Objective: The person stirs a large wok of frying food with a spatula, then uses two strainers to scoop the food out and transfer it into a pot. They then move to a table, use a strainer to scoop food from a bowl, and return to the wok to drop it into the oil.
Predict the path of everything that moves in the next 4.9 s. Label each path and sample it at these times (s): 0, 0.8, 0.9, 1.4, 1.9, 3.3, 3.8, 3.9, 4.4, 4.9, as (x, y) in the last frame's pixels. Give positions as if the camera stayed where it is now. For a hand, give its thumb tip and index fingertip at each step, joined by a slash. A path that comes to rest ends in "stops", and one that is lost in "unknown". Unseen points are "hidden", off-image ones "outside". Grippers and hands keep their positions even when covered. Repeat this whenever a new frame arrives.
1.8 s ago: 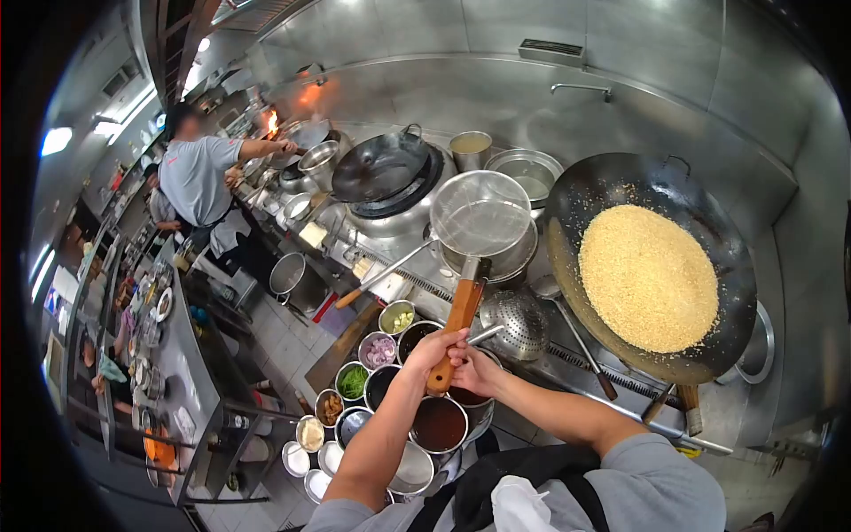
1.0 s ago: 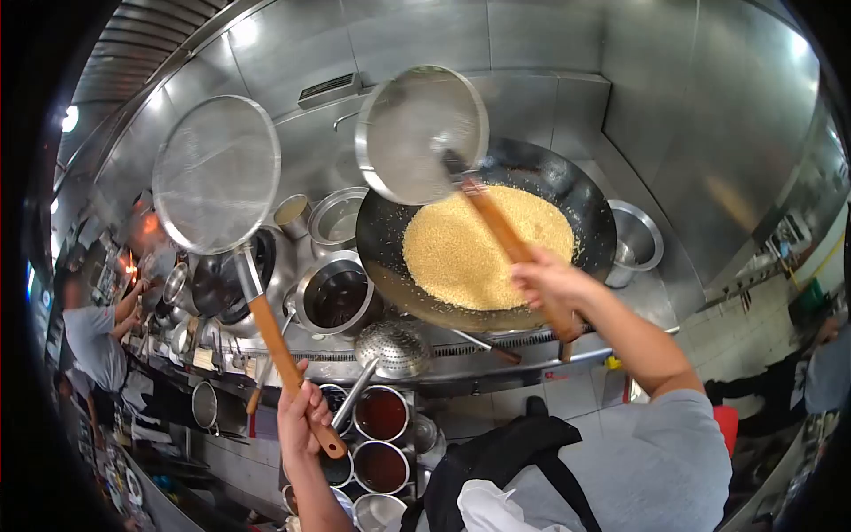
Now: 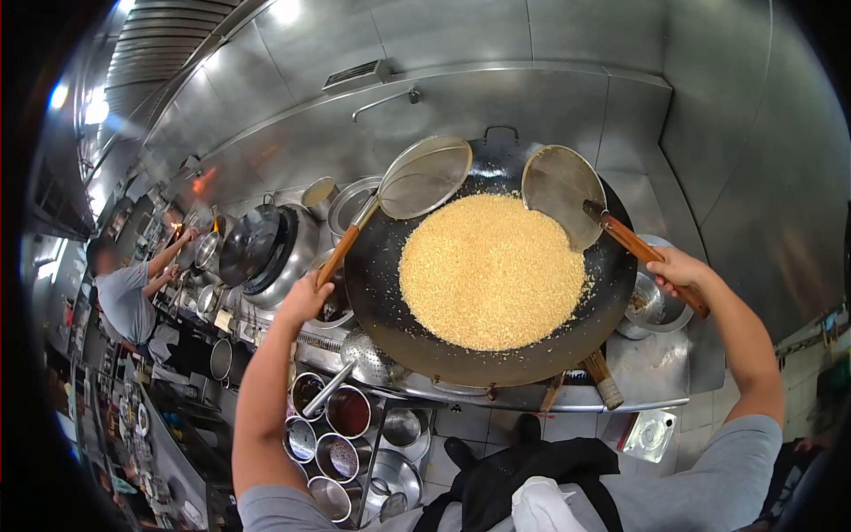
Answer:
mesh strainer with light wooden handle and steel neck: (424, 178) (472, 273) (481, 269) (513, 232) (504, 228) (384, 155) (403, 147) (406, 163) (398, 249) (430, 277)
mesh strainer with dark wooden handle and black neck: (564, 198) (560, 276) (556, 265) (509, 178) (594, 189) (444, 229) (504, 201) (517, 204) (542, 248) (456, 199)
left hand: (331, 283)/(322, 278) (396, 369)/(402, 374) (413, 363)/(419, 370) (472, 311)/(483, 317) (465, 330)/(473, 321) (329, 326)/(349, 299) (341, 327)/(362, 298) (349, 330)/(368, 305) (385, 381)/(391, 358) (414, 386)/(418, 371)
right hand: (650, 263)/(645, 260) (626, 374)/(618, 364) (623, 367)/(618, 359) (617, 302)/(613, 272) (653, 304)/(655, 278) (490, 296)/(490, 297) (546, 285)/(552, 292) (555, 293)/(563, 302) (602, 370)/(597, 343) (564, 340)/(558, 305)

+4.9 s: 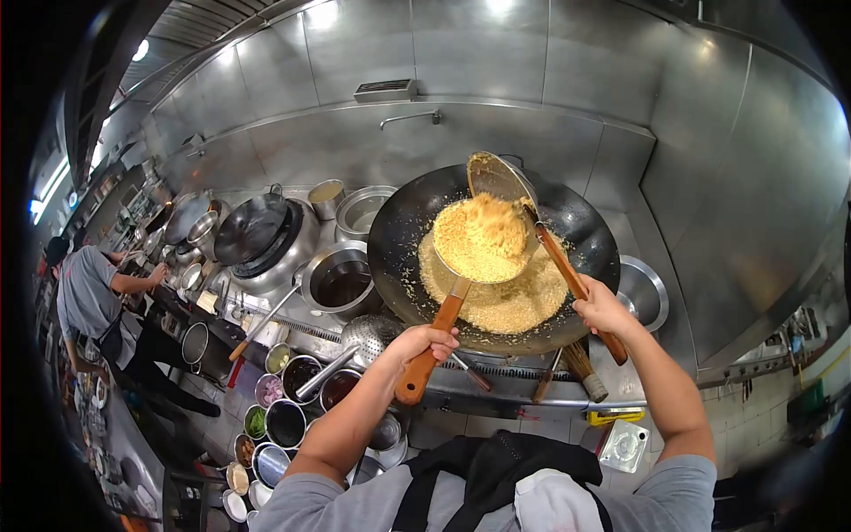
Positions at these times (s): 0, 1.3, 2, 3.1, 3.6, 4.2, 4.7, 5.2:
mesh strainer with light wooden handle and steel neck: (479, 245) (460, 153) (469, 148) (448, 243) (472, 244) (451, 207) (443, 179) (463, 149)
mesh strainer with dark wooden handle and black neck: (503, 190) (476, 235) (490, 233) (524, 199) (514, 167) (557, 268) (475, 280) (474, 218)
left hand: (454, 338)/(455, 328) (409, 285)/(417, 269) (403, 282)/(415, 263) (426, 360)/(429, 342) (445, 353)/(450, 337) (409, 345)/(416, 321) (388, 323)/(399, 298) (402, 303)/(413, 276)
right hand: (576, 301)/(570, 278) (545, 292)/(538, 285) (549, 323)/(548, 321) (593, 334)/(589, 304) (579, 302)/(584, 273) (616, 346)/(611, 333) (534, 342)/(527, 337) (515, 288)/(508, 279)

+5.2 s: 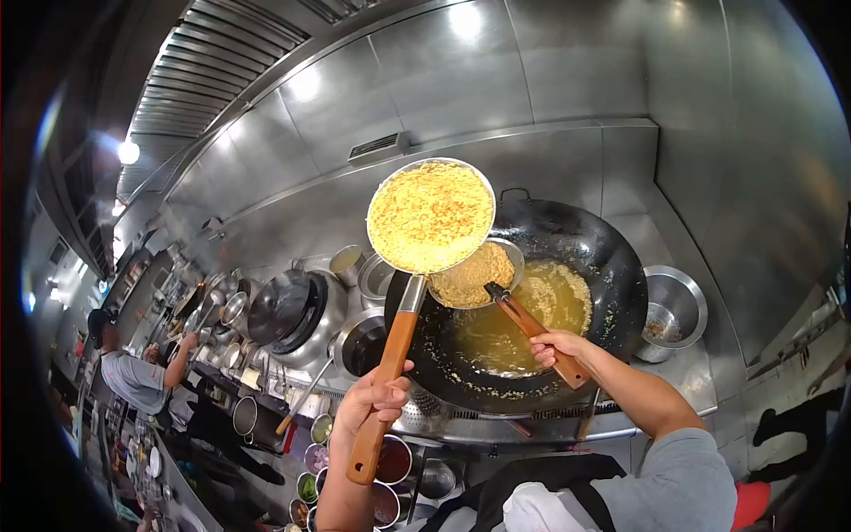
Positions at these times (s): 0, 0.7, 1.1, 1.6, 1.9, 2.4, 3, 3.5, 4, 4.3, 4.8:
mesh strainer with light wooden handle and steel neck: (431, 217) (439, 274) (464, 302) (476, 301) (475, 305) (522, 298) (671, 240) (695, 278) (670, 300) (675, 294) (675, 294)
mesh strainer with dark wooden handle and black neck: (476, 274) (547, 282) (506, 233) (453, 221) (482, 228) (594, 238) (720, 169) (729, 184) (673, 226) (622, 252) (510, 292)
left hand: (396, 392)/(408, 360) (416, 411)/(422, 389) (432, 432)/(439, 413) (433, 436)/(444, 417) (432, 442)/(443, 424) (535, 443)/(537, 421) (694, 385)/(697, 363) (703, 404)/(705, 386) (696, 395)/(692, 389) (637, 437)/(630, 419) (460, 461)/(461, 444)
right hand: (532, 338)/(525, 329) (598, 373)/(592, 357) (609, 365)/(601, 329) (571, 367)/(571, 324) (560, 372)/(565, 336) (651, 336)/(647, 333) (766, 264)/(765, 264) (772, 275)/(768, 275) (731, 310)/(724, 299) (686, 326)/(678, 311) (576, 340)/(576, 334)

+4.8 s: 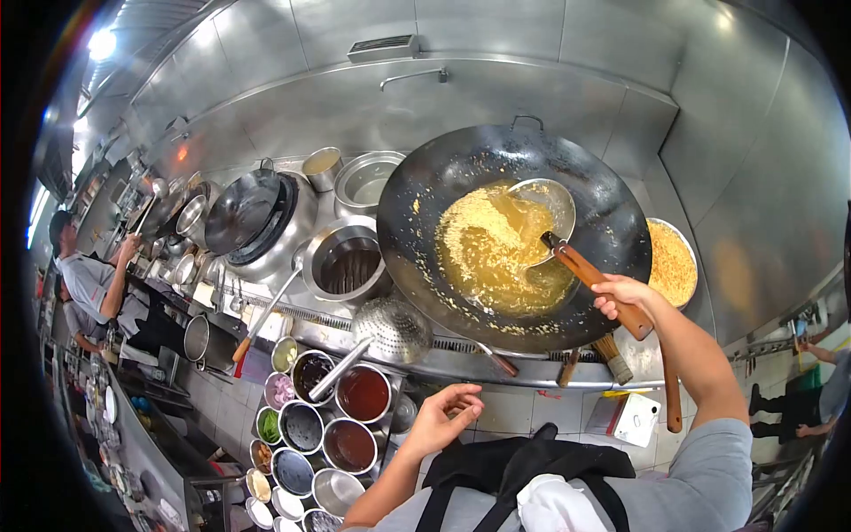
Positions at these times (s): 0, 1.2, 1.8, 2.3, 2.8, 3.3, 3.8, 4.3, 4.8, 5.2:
mesh strainer with dark wooden handle and black neck: (532, 222) (556, 174) (600, 258) (474, 273) (491, 170) (544, 174) (564, 165) (574, 177) (536, 199) (500, 163)
long metal wok spatula: (489, 352) (489, 352) (489, 352) (489, 352) (489, 352) (489, 352) (489, 352) (489, 352) (484, 349) (467, 338)
left hand: (479, 406)/(479, 386) (540, 364)/(544, 349) (537, 362)/(538, 352) (514, 376)/(520, 367) (521, 377)/(532, 366) (528, 370)/(540, 357) (560, 308)/(572, 313) (517, 333)/(520, 314) (479, 274)/(498, 276) (405, 269)/(437, 272)
right hand: (593, 286)/(591, 280) (619, 256)/(626, 268) (664, 337)/(664, 328) (557, 330)/(544, 331) (523, 245)/(516, 239) (559, 217)/(566, 227) (545, 270)/(539, 263) (708, 369)/(706, 359) (534, 378)/(535, 363) (486, 368)/(491, 354)

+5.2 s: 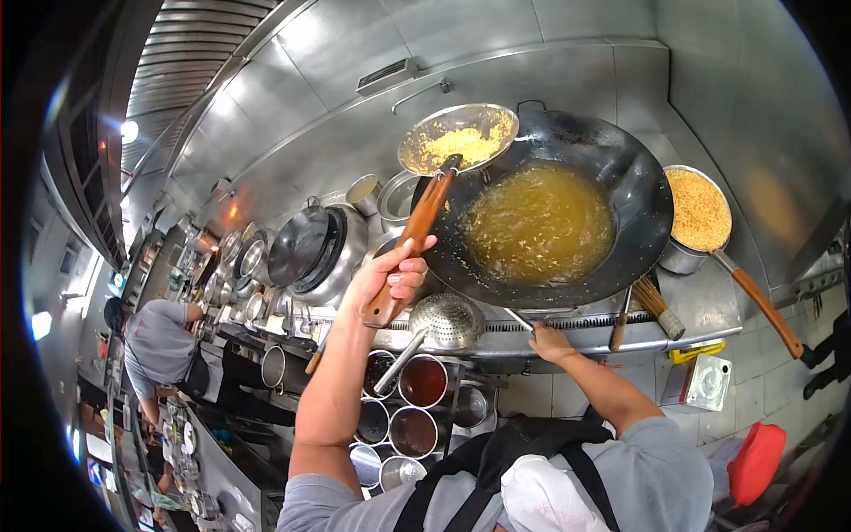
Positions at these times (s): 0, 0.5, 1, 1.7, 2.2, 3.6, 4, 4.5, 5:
mesh strainer with dark wooden handle and black neck: (459, 140) (398, 138) (434, 155) (442, 105) (436, 100) (532, 223) (581, 193) (579, 162) (551, 135)
long metal wok spatula: (519, 319) (508, 353) (609, 288) (496, 215) (499, 210) (631, 221) (639, 212) (637, 196) (643, 173)
left hand: (405, 237)/(434, 237) (347, 235)/(376, 230) (405, 236)/(425, 236) (392, 226)/(415, 222) (389, 221)/(414, 218) (455, 298)/(462, 302) (539, 256)/(546, 263) (561, 213)/(570, 220) (546, 211)/(551, 211)
right hand: (533, 340)/(537, 326) (564, 414)/(564, 395) (672, 335)/(669, 307) (541, 226)/(540, 223) (549, 219)/(542, 213) (690, 278)/(691, 257) (704, 270)/(702, 251) (697, 254)/(693, 236) (693, 250)/(693, 227)

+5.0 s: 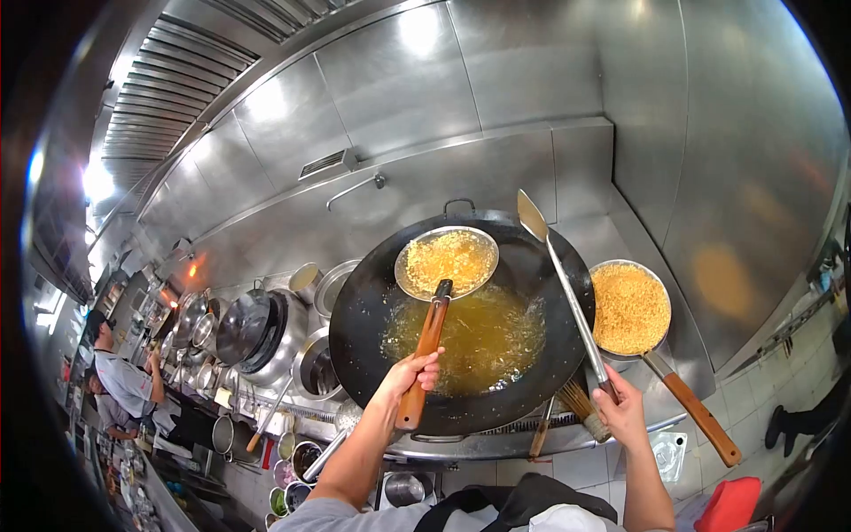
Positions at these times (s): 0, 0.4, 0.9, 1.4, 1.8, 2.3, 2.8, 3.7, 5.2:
mesh strainer with dark wooden handle and black neck: (447, 263) (418, 285) (388, 312) (383, 319) (397, 328) (382, 330) (397, 334) (489, 272) (642, 239)
long metal wok spatula: (564, 282) (518, 275) (470, 344) (463, 375) (487, 313) (466, 338) (461, 303) (700, 331) (727, 288)
left hand: (435, 346)/(444, 343) (407, 366)/(422, 361) (383, 390)/(398, 385) (372, 412)/(386, 405) (371, 420)/(390, 415) (368, 421)/(387, 414) (374, 424)/(392, 420) (442, 421)/(451, 406) (584, 399)/(575, 385)
right hand: (592, 387)/(599, 358) (550, 419)/(560, 385) (508, 450)/(516, 422) (500, 471)/(510, 443) (514, 459)/(529, 425) (502, 449)/(512, 421) (494, 452)/(508, 417) (721, 437)/(735, 404) (753, 333)/(751, 313)

